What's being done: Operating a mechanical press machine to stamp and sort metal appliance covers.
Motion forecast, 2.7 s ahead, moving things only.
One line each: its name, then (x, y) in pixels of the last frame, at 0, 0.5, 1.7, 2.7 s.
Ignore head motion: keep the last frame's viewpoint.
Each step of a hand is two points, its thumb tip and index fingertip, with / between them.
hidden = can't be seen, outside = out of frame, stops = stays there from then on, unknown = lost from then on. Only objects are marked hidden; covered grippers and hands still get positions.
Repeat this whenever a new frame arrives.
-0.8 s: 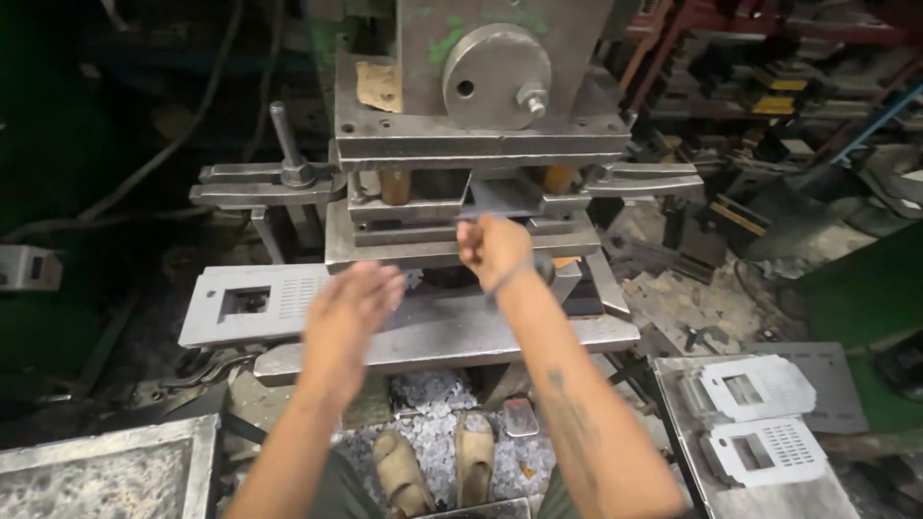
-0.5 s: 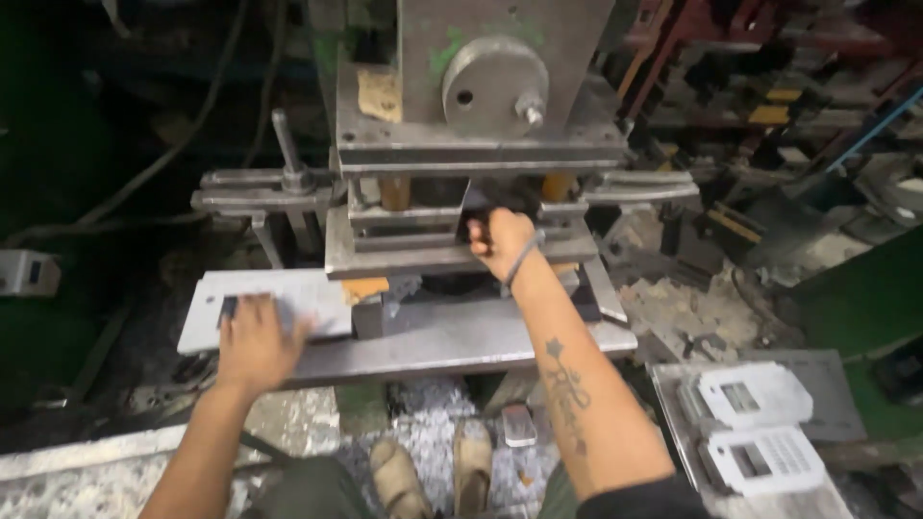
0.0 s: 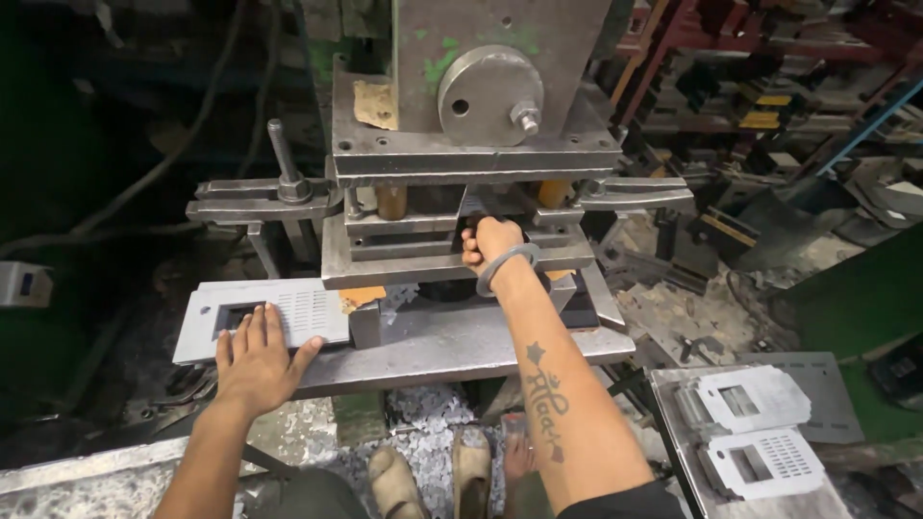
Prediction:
gray metal appliance cover with window and vent slots: (490, 209) (491, 212) (459, 337) (456, 307)
right hand: (481, 232)/(473, 225) (484, 232)/(471, 226) (476, 333)/(486, 343) (465, 317)/(463, 318)

